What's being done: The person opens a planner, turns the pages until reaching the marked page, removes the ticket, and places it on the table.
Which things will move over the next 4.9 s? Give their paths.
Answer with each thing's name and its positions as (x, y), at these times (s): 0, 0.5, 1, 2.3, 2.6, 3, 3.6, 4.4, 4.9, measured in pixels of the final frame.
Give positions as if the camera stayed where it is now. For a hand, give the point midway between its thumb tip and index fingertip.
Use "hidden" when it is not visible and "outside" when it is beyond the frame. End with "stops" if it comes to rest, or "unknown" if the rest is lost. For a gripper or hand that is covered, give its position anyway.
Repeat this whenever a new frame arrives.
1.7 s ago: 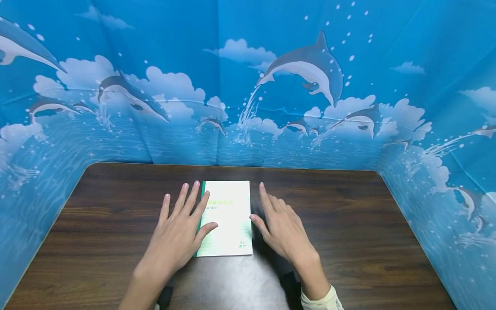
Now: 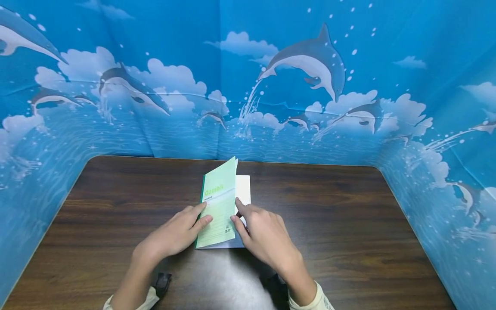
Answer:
light green lined notebook: (223, 208) (222, 206) (220, 200) (205, 207) stops
left hand: (204, 210) (209, 203) (209, 203) (153, 205) (141, 210) (139, 214) (135, 231) (137, 237) (137, 235)
right hand: (228, 209) (217, 216) (207, 218) (220, 208) (228, 204) (232, 206) (232, 232) stops

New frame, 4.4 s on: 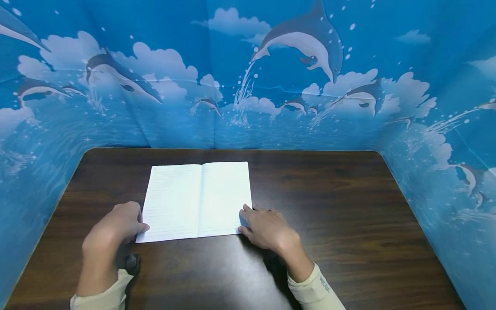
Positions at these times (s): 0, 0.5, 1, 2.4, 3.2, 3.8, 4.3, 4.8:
left hand: (136, 228) (136, 227) (137, 220) (135, 217) (137, 216) stops
right hand: (233, 222) (233, 222) (232, 220) (234, 170) (231, 175) (238, 172) (238, 171) (231, 166)

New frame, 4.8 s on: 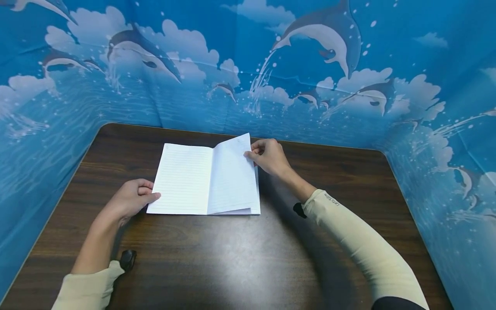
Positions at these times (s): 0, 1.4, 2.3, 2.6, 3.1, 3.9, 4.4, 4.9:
right hand: (241, 152) (195, 150) (174, 162) (176, 180) (181, 187) (181, 182) (192, 170) (211, 162)

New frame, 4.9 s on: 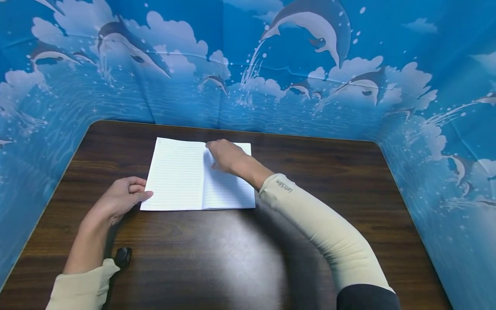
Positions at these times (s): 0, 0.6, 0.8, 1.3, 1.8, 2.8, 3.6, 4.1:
right hand: (203, 157) (230, 160) (233, 161) (232, 162) (229, 156) (241, 154) (232, 146) (219, 138)

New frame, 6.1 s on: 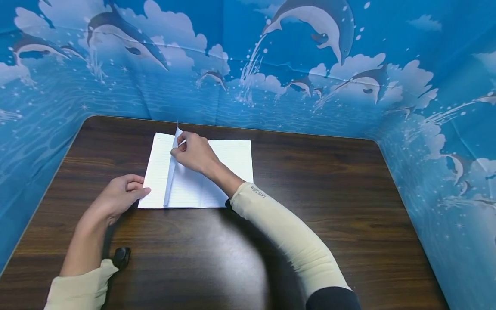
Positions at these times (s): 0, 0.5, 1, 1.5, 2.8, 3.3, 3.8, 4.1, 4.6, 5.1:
right hand: (170, 147) (162, 177) (166, 183) (166, 180) (192, 159) (217, 151) (227, 150) stops

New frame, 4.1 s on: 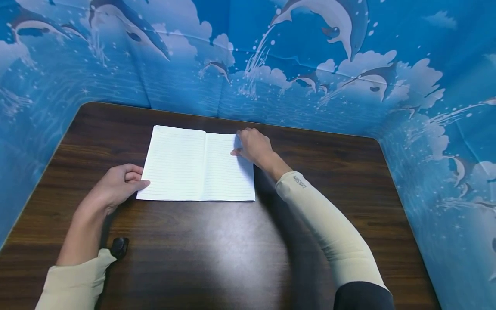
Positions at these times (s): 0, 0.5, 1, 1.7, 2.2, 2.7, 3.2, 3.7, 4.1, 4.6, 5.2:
right hand: (228, 145) (230, 145) (228, 145) (240, 136) (242, 146) (240, 144) (224, 136) (209, 128) (196, 126) (181, 128) (164, 140)

